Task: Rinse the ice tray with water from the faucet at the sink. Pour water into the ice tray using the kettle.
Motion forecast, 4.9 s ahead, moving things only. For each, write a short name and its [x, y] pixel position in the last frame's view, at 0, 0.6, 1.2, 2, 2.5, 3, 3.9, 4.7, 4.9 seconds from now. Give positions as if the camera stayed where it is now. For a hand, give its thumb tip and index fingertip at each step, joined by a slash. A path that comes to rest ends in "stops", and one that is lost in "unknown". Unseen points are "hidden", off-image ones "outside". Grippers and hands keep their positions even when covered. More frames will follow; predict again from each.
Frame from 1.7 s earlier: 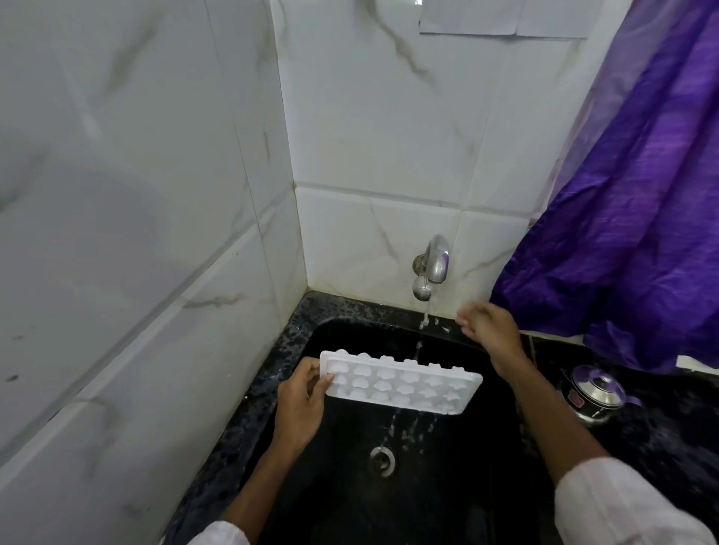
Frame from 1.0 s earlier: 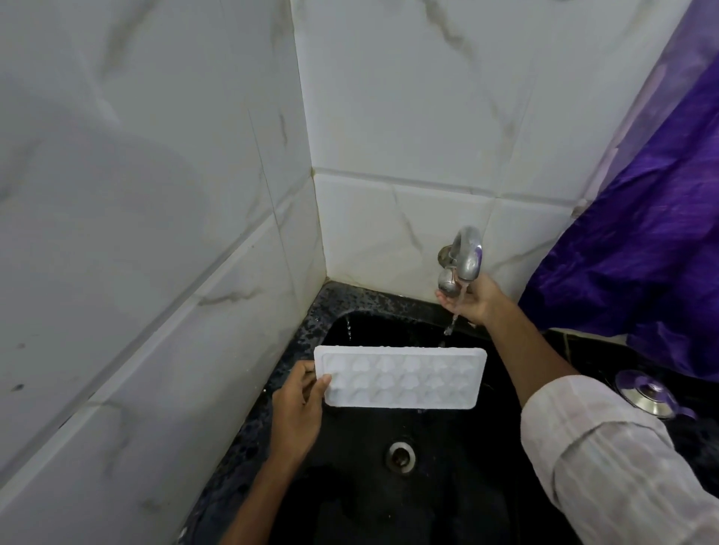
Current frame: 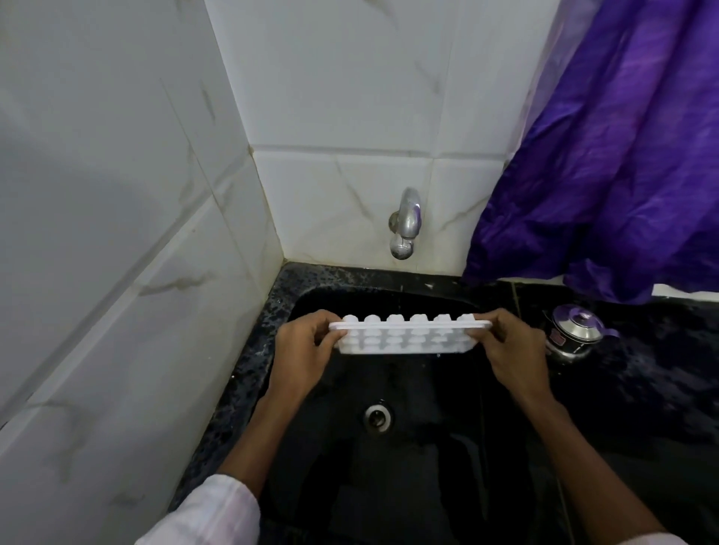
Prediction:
white plastic ice tray: [409, 334] [404, 341] [411, 346] [417, 399] [439, 466] [574, 487] [631, 460] stops
left hand: [340, 329]/[342, 324] [333, 345]/[330, 344] [339, 352]/[332, 353] [341, 384]/[336, 381] [350, 449]/[348, 434] [485, 472]/[481, 443] [552, 448]/[547, 427] [528, 478]/[538, 464] [540, 488]/[549, 475]
right hand: [471, 327]/[471, 321] [471, 342]/[468, 329] [481, 356]/[476, 343] [497, 394]/[499, 383] [537, 475]/[537, 462] [693, 520]/[692, 504] outside [605, 329]/[606, 343] [603, 328]/[621, 351]

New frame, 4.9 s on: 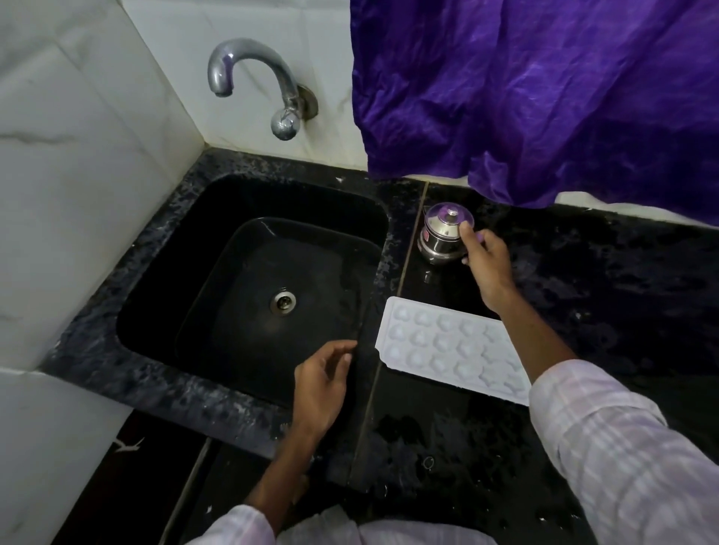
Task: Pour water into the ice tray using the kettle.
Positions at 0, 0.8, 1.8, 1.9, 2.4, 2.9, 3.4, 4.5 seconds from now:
small steel kettle with lid: [446, 233] [465, 307] [438, 320] [438, 319] [455, 324] [481, 333] [510, 342] [581, 366]
left hand: [346, 356]/[356, 346] [388, 358]/[371, 313] [374, 347]/[377, 319] [374, 346]/[377, 319] [373, 348]/[376, 319] [375, 347]/[377, 319] [375, 349]/[379, 321] [380, 350]/[380, 322]
right hand: [460, 223]/[472, 248] [485, 290]/[517, 333] [438, 302]/[482, 337] [438, 303]/[482, 338] [455, 305]/[499, 341] [481, 314]/[527, 354] [516, 324]/[557, 369] [589, 345]/[635, 402]

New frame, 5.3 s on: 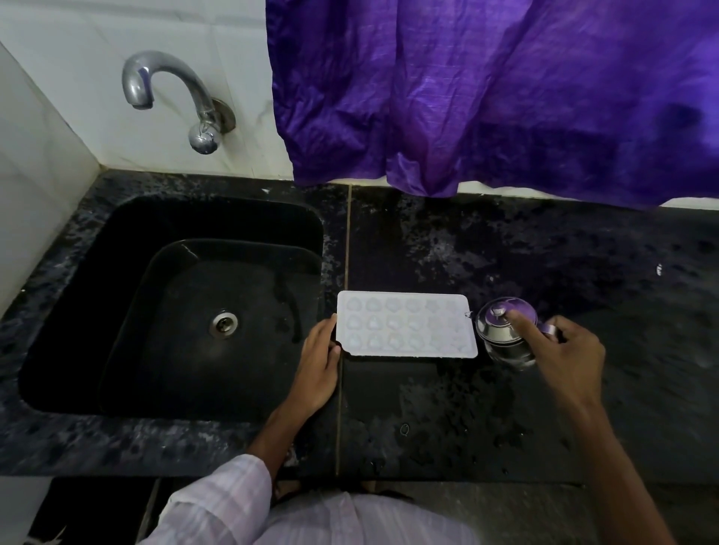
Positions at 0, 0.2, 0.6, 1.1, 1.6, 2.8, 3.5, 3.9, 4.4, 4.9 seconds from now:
small steel kettle with lid: [508, 330] [501, 332] [484, 327] [455, 325] [422, 318] [404, 334] [425, 342] [442, 344] [461, 350] [478, 350]
right hand: [514, 315]/[548, 351] [505, 316]/[544, 351] [486, 312]/[525, 346] [456, 310]/[499, 342] [421, 304]/[466, 333] [402, 324]/[447, 353] [424, 331]/[465, 364] [445, 333]/[479, 366] [463, 337]/[500, 374] [480, 339]/[518, 377]

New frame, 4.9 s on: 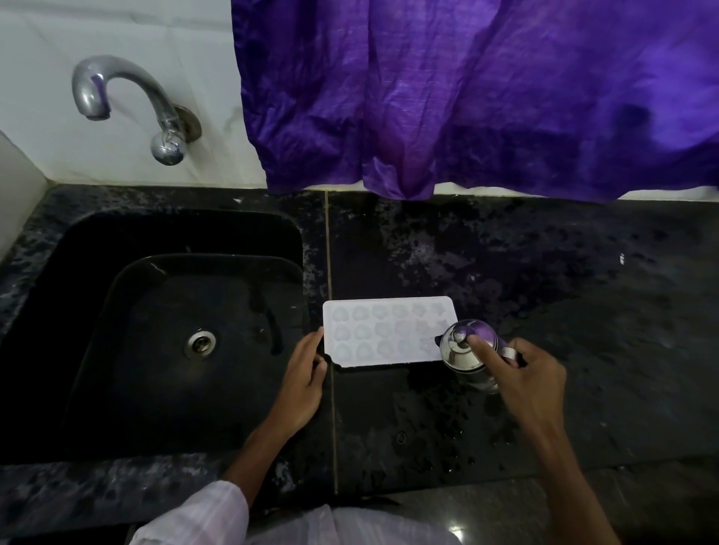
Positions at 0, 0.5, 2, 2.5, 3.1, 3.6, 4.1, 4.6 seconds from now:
small steel kettle with lid: [472, 353] [493, 354] [483, 331] [431, 330] [455, 338] [496, 312] [392, 233] [360, 239]
right hand: [473, 341]/[512, 377] [494, 342]/[535, 377] [486, 319]/[522, 349] [428, 318]/[470, 347] [454, 328]/[502, 358] [518, 292]/[528, 329] [411, 211]/[410, 225] [374, 223]/[377, 233]

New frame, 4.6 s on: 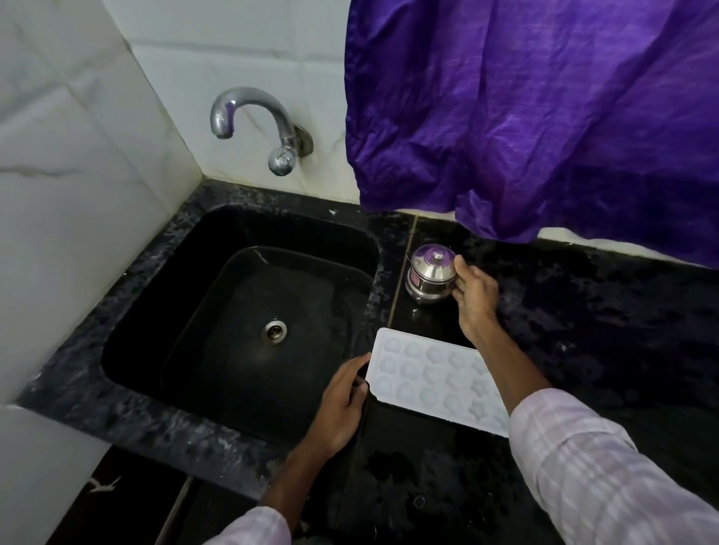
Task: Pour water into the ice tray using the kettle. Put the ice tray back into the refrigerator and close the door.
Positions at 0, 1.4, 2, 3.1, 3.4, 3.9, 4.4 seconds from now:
white plastic ice tray: [443, 381] [449, 401] [474, 544] outside hidden hidden hidden
left hand: [365, 383]/[372, 356] [373, 372]/[375, 357] [416, 446]/[428, 430] outside unknown
right hand: [450, 260]/[450, 271] [535, 443]/[531, 431] outside unknown

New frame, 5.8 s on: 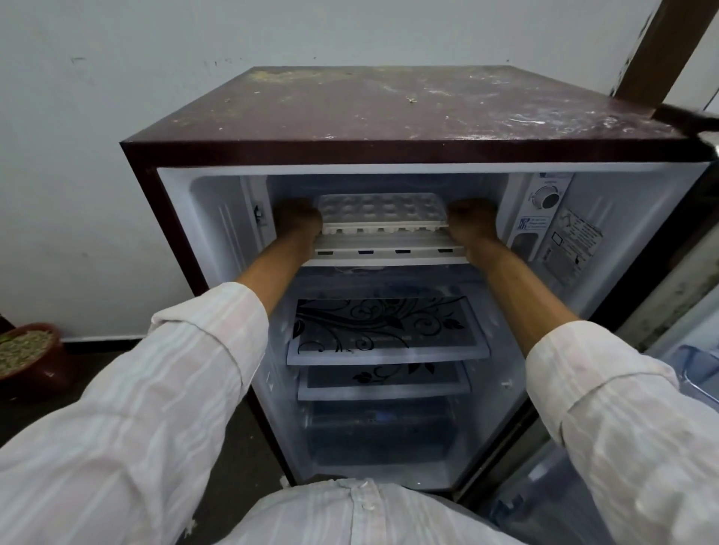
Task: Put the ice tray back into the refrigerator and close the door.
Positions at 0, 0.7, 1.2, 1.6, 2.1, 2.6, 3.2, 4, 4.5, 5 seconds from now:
maroon refrigerator door: [668, 393] [668, 393] [668, 393] [668, 393] [668, 393] [668, 393] outside outside outside [581, 543]
left hand: [306, 213]/[314, 214] [321, 257]/[321, 225] [389, 357]/[378, 316] [515, 534]/[511, 449] outside unknown
right hand: [454, 217]/[444, 225] [430, 235]/[440, 221] [411, 344]/[441, 304] [516, 539]/[545, 464] outside unknown

